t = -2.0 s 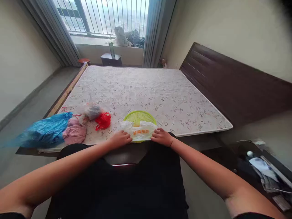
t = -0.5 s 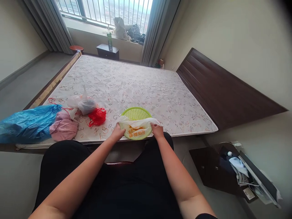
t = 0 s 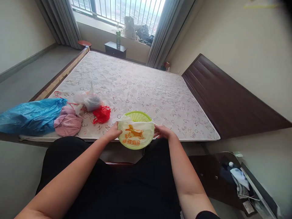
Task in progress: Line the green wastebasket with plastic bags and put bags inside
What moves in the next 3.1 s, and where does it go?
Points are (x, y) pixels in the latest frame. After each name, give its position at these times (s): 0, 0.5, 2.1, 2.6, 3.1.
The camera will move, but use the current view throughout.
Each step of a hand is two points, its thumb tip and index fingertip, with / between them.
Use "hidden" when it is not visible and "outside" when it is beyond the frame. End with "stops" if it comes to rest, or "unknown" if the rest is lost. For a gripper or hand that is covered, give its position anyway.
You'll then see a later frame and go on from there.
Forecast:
green plastic wastebasket: (136, 127) (138, 128) (140, 133) (137, 125) (134, 127)
white plastic bag with orange print: (136, 133) (136, 133) (139, 132) (137, 125) (133, 127)
left hand: (120, 132)/(122, 124) (122, 131)/(124, 124) (125, 131)/(127, 133) unknown
right hand: (152, 125)/(153, 131) (148, 122)/(146, 123) (152, 118)/(149, 117) (153, 121)/(144, 121) (154, 122)/(148, 123)

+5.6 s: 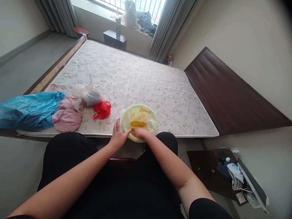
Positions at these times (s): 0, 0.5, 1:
left hand: (129, 129)/(120, 117) (127, 121)/(127, 109) (126, 129)/(126, 131)
right hand: (130, 134)/(130, 135) (134, 136)/(134, 136) (145, 135)/(147, 131)

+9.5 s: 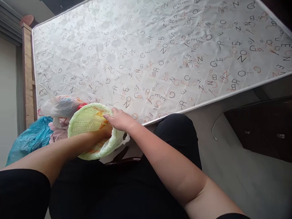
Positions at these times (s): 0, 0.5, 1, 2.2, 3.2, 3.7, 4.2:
green plastic wastebasket: (96, 131) (95, 131) (95, 130) hidden (101, 126) (105, 122) (106, 120)
white plastic bag with orange print: (97, 131) (97, 132) (96, 131) (106, 128) (100, 128) (105, 123) (106, 122)
right hand: (102, 114)/(111, 110) (112, 114)/(117, 102) (115, 123)/(118, 108) (111, 136)/(109, 135) unknown

